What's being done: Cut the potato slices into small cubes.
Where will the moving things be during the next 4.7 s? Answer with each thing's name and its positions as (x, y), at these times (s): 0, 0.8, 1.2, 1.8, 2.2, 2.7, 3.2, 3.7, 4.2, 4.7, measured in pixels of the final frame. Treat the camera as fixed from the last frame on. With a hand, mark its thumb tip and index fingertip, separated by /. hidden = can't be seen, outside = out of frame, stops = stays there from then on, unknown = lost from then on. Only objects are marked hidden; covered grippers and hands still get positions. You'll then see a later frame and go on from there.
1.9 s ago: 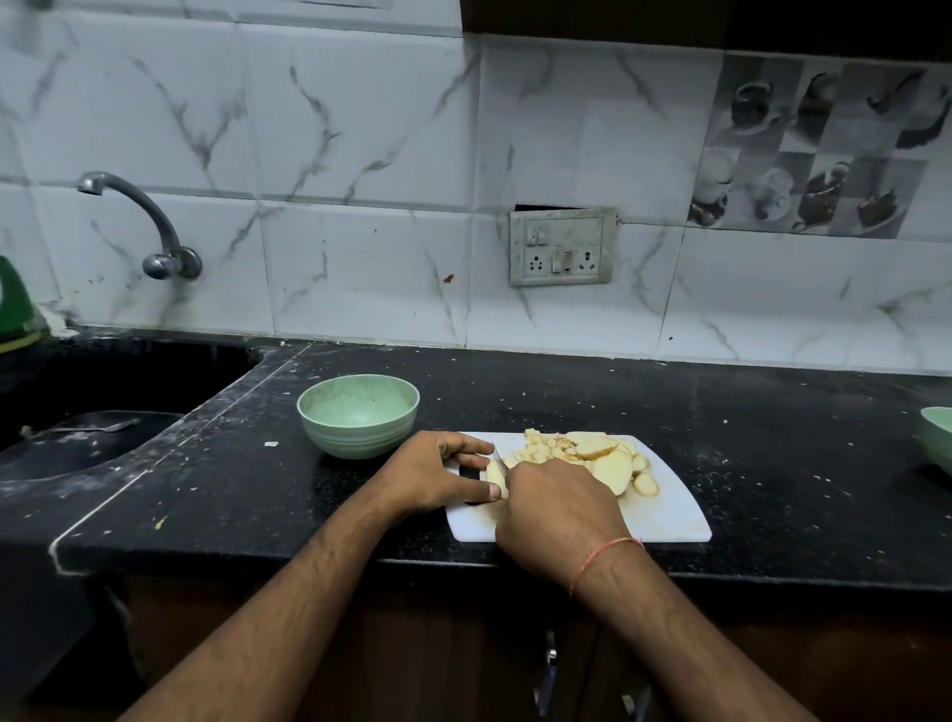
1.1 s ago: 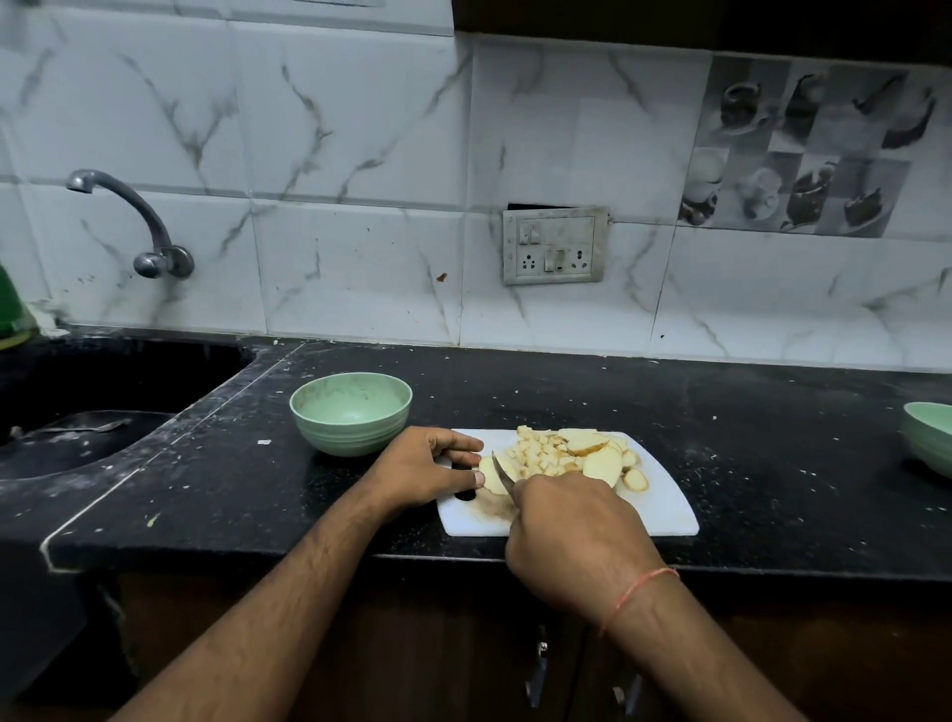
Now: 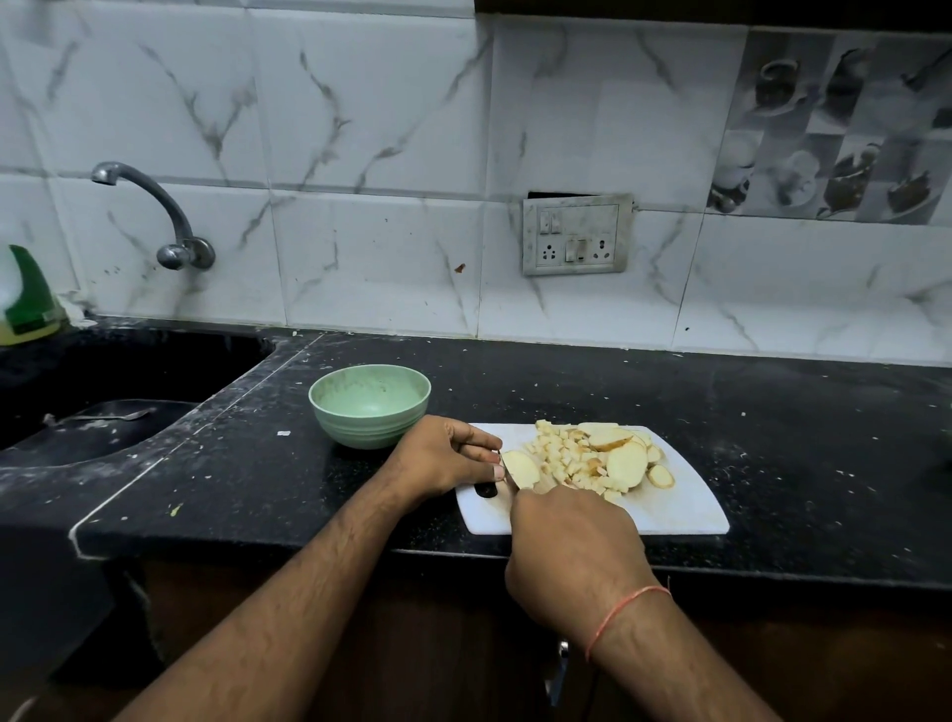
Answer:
small knife with orange handle: (512, 485) (576, 506) (575, 502) (572, 498) (564, 494) (554, 478) (560, 475) (557, 478) (534, 485) (554, 477)
left hand: (497, 480)/(498, 451) (480, 476)/(534, 443) (505, 474)/(537, 448) (494, 457)/(504, 435) (487, 458)/(496, 440) (518, 478)/(520, 456) (517, 469)/(517, 440) (512, 473)/(512, 448) (511, 472)/(512, 454) (500, 466)/(500, 452)
right hand: (526, 534)/(522, 503) (595, 519)/(587, 512) (593, 530)/(584, 509) (589, 521)/(578, 501) (586, 510)/(568, 490) (573, 489)/(558, 478) (579, 485)/(565, 472) (574, 487)/(561, 474) (546, 523)/(538, 474) (571, 496)/(557, 472)

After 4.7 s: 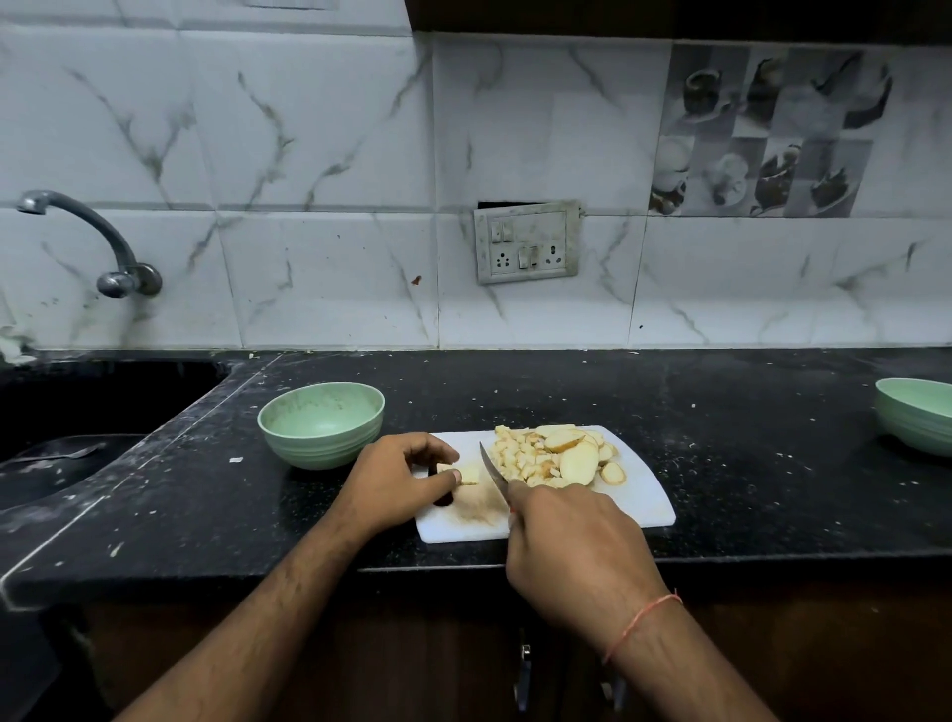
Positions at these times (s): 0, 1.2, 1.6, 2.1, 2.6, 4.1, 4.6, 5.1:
small knife with orange handle: (501, 482) (486, 486) (477, 497) (498, 485) (480, 478) (503, 499) (503, 484) (497, 483)
right hand: (517, 500)/(505, 477) (497, 503)/(493, 497) (491, 535)/(484, 497) (517, 500)/(503, 484) (498, 499)/(490, 491) (525, 514)/(498, 465) (524, 502)/(506, 472) (521, 497)/(514, 504)

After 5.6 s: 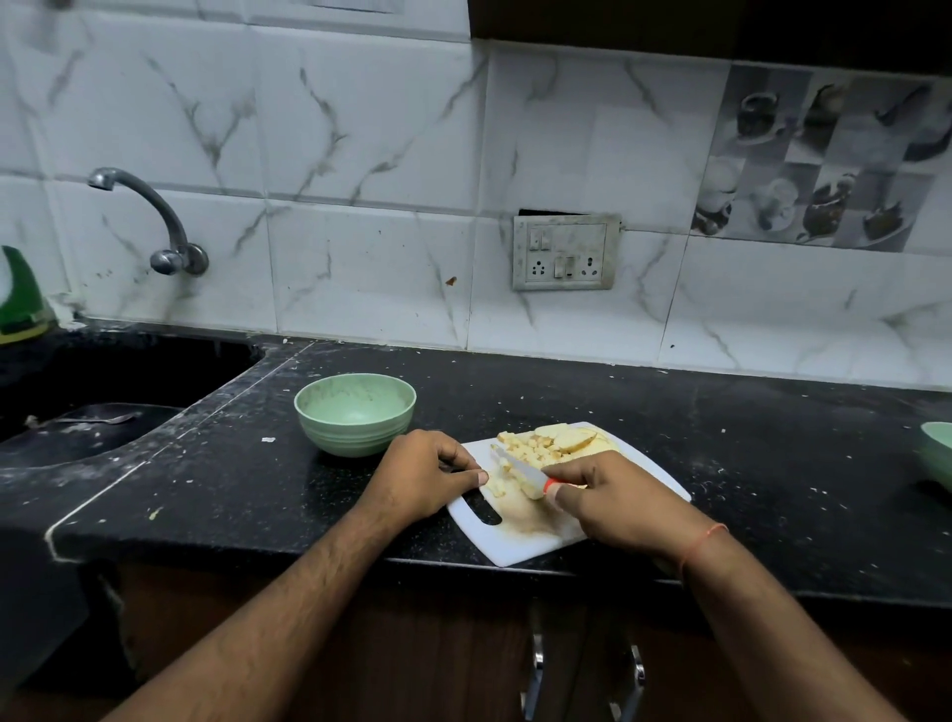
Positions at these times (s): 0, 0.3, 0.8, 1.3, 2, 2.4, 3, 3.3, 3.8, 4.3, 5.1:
small knife with orange handle: (540, 481) (573, 456) (587, 452) (608, 438) (622, 424) (631, 417) (636, 415) (637, 417) (551, 468) (547, 481) (546, 471)
oval potato slice: (605, 467) (605, 467) (605, 467) (605, 467) (605, 467) (605, 467) (618, 432) (522, 410) (479, 411) (489, 434) (499, 458)
left hand: (485, 479)/(478, 478) (501, 485)/(486, 479) (497, 483)/(490, 461) (494, 464)/(497, 452) (534, 462)/(533, 454) (590, 438)/(593, 425) (626, 454)/(616, 426) (532, 426)/(523, 395) (487, 419)/(481, 410) (504, 441)/(482, 404) (508, 473)/(499, 425)
right hand: (547, 482)/(532, 481) (589, 477)/(577, 461) (613, 461)/(601, 449) (641, 448)/(626, 439) (648, 438)/(638, 431) (656, 431)/(643, 425) (661, 430)/(648, 424) (661, 430)/(648, 424) (575, 477)/(564, 458) (565, 493)/(561, 487) (558, 478)/(557, 489)

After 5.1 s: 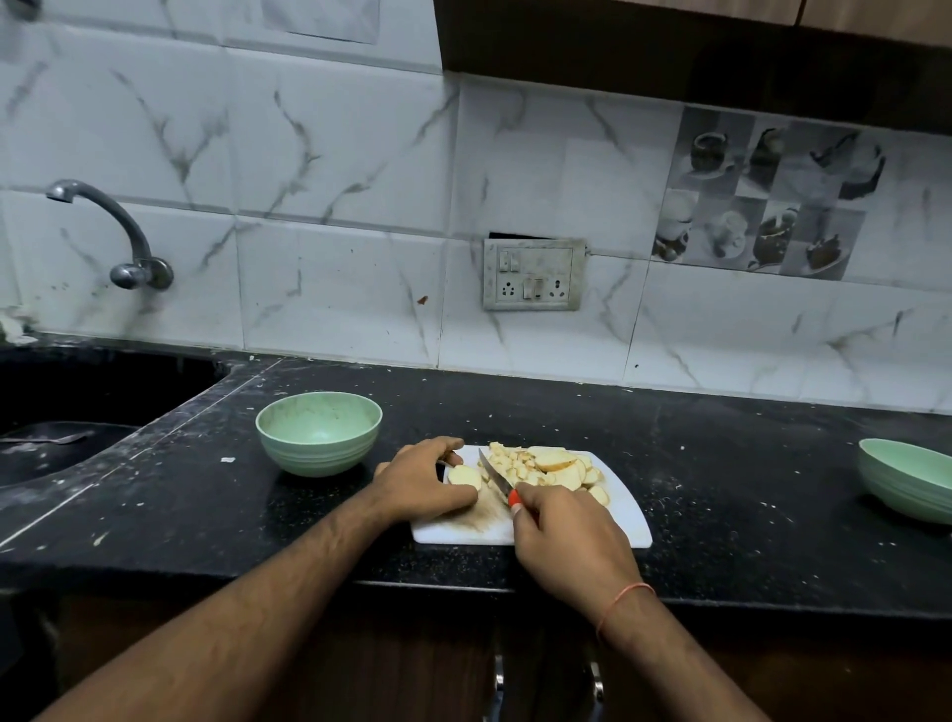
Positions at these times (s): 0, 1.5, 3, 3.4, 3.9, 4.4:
small knife with orange handle: (507, 490) (490, 497) (465, 476) (463, 484) (485, 492) (455, 478)
left hand: (473, 492)/(465, 444) (464, 498)/(451, 451) (452, 491)/(446, 455) stops
right hand: (519, 497)/(519, 507) (500, 515)/(493, 508) (473, 488)/(474, 499) (469, 518)/(462, 509) (497, 505)/(493, 514) (460, 507)/(459, 502)

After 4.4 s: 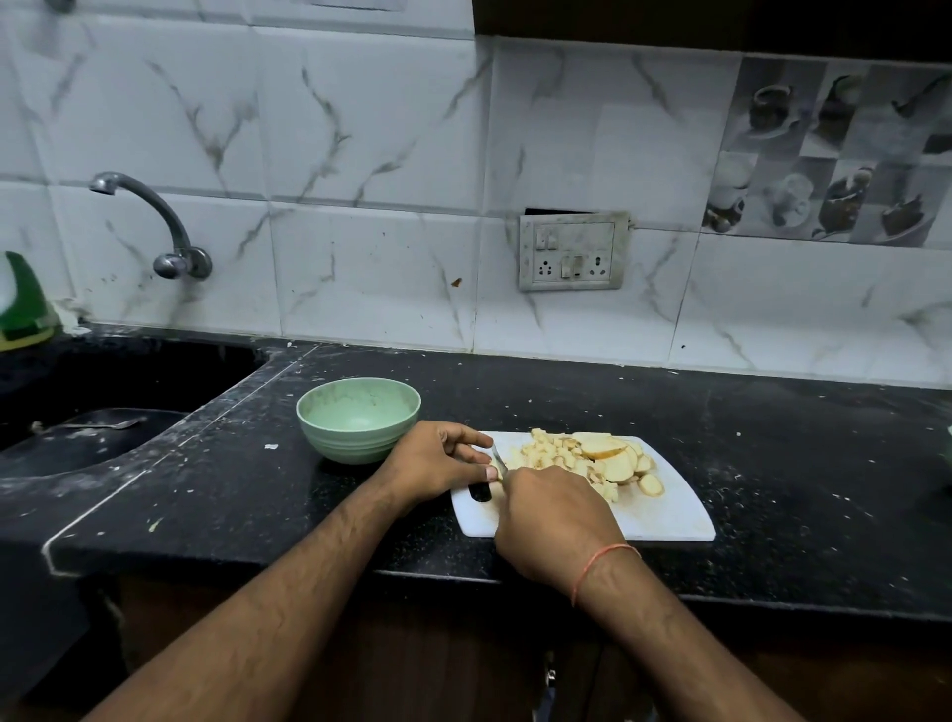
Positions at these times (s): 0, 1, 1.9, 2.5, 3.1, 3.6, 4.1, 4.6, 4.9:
small knife with orange handle: (501, 467) (584, 444) (595, 444) (597, 445) stops
oval potato slice: (495, 476) (513, 476) (507, 473) (511, 480) (519, 482) (516, 483) (519, 482) (532, 488) (532, 484)
left hand: (492, 477)/(489, 449) (480, 473)/(502, 440) (499, 468)/(532, 469) (503, 473)/(526, 471) (509, 448)/(537, 440) (484, 449)/(513, 442) (491, 457)/(505, 458) (528, 489)/(549, 479) (527, 488)/(539, 475)
right hand: (508, 498)/(505, 493) (599, 470)/(586, 433) (617, 472)/(600, 446) (616, 468)/(600, 443) (619, 468)/(601, 444) (621, 464)/(603, 442) stops

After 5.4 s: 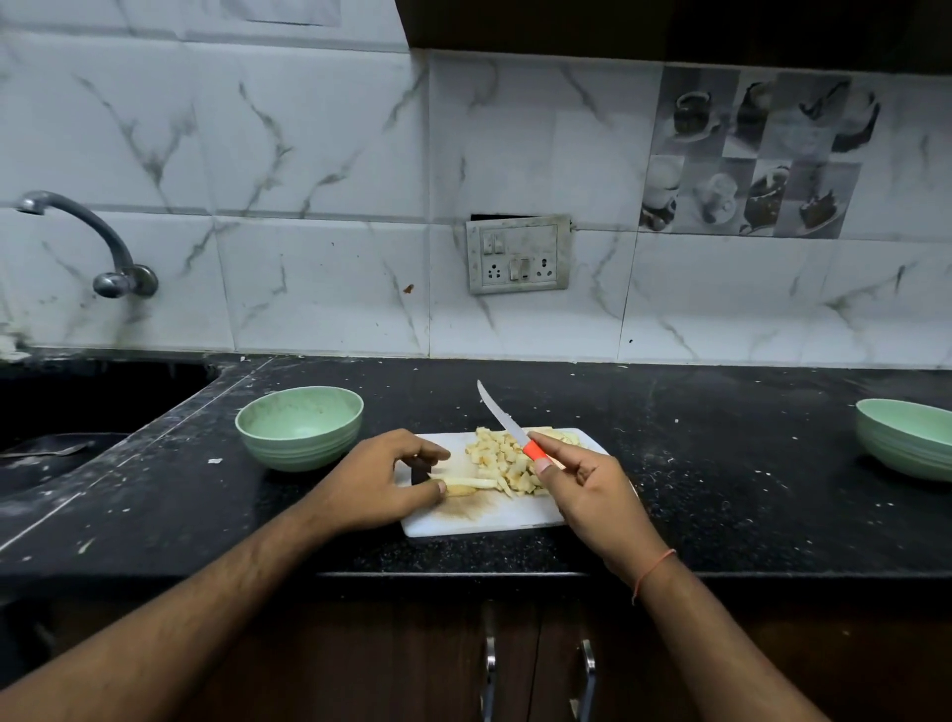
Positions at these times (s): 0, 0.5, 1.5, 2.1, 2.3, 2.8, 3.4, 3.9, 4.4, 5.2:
small knife with orange handle: (527, 442) (513, 460) (524, 455) (519, 460) (513, 470) (462, 479) (477, 490) (458, 488) (477, 504) (472, 488)
left hand: (442, 487)/(447, 460) (432, 485)/(441, 477) (450, 470)/(454, 473) (458, 489)/(462, 472) (457, 490)/(459, 474) (453, 488)/(456, 473) (456, 484)/(452, 458) (449, 490)/(448, 476) (454, 488)/(454, 468) (444, 483)/(444, 471)
right hand: (539, 458)/(530, 431) (524, 475)/(513, 450) (538, 469)/(526, 447) (526, 468)/(516, 442) (521, 482)/(515, 457) (479, 514)/(468, 472) (489, 508)/(477, 485) (471, 515)/(460, 484) (491, 534)/(487, 501) (486, 499)/(487, 508)

